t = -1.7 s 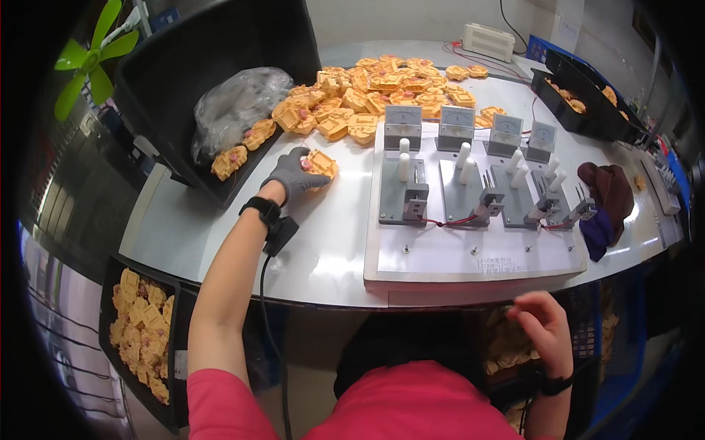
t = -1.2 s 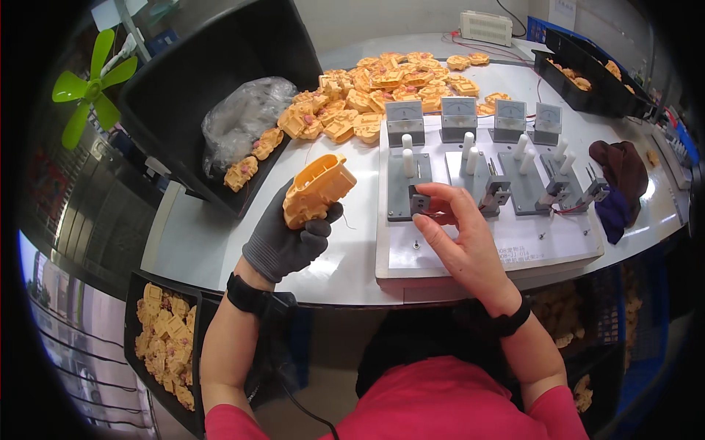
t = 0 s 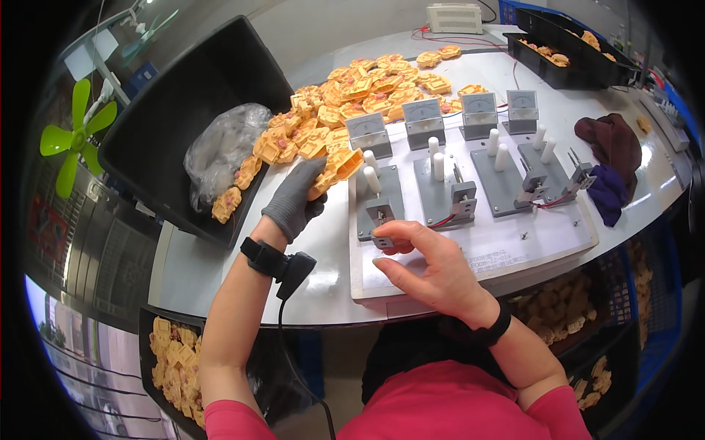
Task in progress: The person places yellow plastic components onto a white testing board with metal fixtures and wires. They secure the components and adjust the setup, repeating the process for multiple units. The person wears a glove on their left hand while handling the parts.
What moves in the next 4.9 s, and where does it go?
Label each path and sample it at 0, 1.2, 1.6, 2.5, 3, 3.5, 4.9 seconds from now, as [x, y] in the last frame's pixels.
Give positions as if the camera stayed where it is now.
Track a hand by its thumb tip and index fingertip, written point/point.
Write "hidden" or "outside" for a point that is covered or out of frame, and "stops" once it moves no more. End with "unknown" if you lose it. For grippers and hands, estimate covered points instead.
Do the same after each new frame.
yellow plastic gearbox: [336, 170] [371, 177] stops
yellow plastic gearbox: hidden hidden [319, 149] [281, 204] [317, 145] [353, 126] [427, 139]
gray metal sliding clamp: [382, 240] [382, 220] stops
gray metal sliding clamp: [465, 205] [465, 205] [465, 205] [465, 205] [465, 205] [467, 215] [461, 226]
left hand: [320, 159]/[325, 167] [297, 181]/[286, 162] [325, 173]/[313, 150] [278, 186]/[278, 176] [302, 141]/[318, 130] [321, 114]/[345, 123] [412, 189]/[463, 158]
right hand: [380, 267]/[379, 233] [387, 269]/[388, 256] [392, 275]/[393, 268] [471, 226]/[481, 207] [463, 225]/[467, 196] [459, 231]/[464, 207] [452, 237]/[459, 218]

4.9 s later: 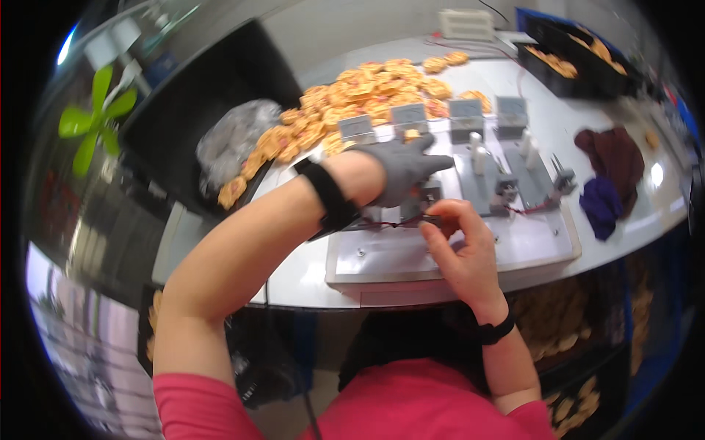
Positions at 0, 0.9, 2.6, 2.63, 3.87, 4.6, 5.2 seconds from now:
yellow plastic gearbox: [413, 139] [422, 161] stops
yellow plastic gearbox: hidden [347, 148] [300, 149] [299, 148] [363, 125] [435, 106] [481, 131]
gray metal sliding clamp: [431, 220] [437, 197] stops
gray metal sliding clamp: [506, 190] [506, 190] [510, 193] [510, 193] [509, 195] [518, 209] [515, 209]
left hand: [397, 184]/[449, 158] [354, 170]/[347, 137] [270, 149]/[303, 148] [271, 149]/[307, 147] [347, 138]/[348, 120] [416, 94]/[414, 80] [478, 147]/[482, 116]
right hand: [424, 230]/[433, 213] [455, 254]/[462, 232] [510, 208]/[517, 185] [509, 208]/[516, 185] [504, 215]/[512, 185] [504, 217]/[511, 202] [503, 220]/[512, 204]

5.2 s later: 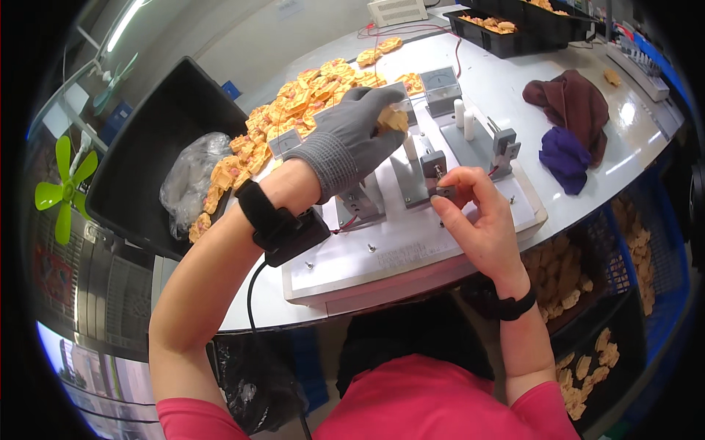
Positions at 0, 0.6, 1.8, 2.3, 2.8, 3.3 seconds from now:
yellow plastic gearbox: [391, 118] [383, 126] [396, 113] [395, 115] [398, 130] [413, 138]
left hand: [395, 136]/[395, 101] [389, 128]/[379, 110] [398, 91]/[408, 99] [396, 89]/[406, 103] [404, 113]/[410, 126] [384, 120]/[399, 118]

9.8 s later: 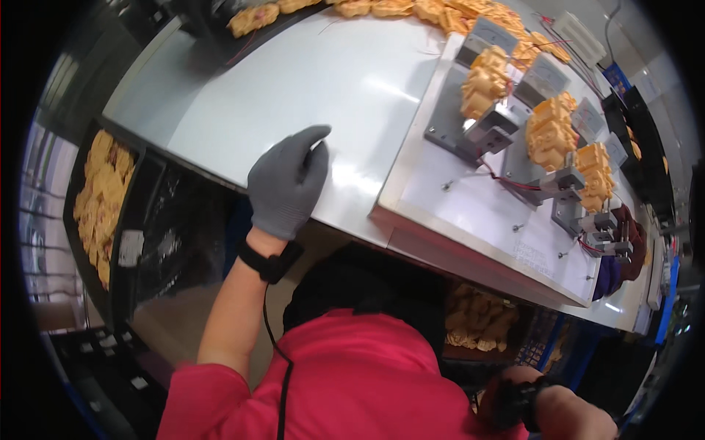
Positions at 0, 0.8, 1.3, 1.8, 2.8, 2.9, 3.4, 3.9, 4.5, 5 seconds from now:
left hand: [319, 151]/[322, 132] [281, 154]/[284, 135] unknown

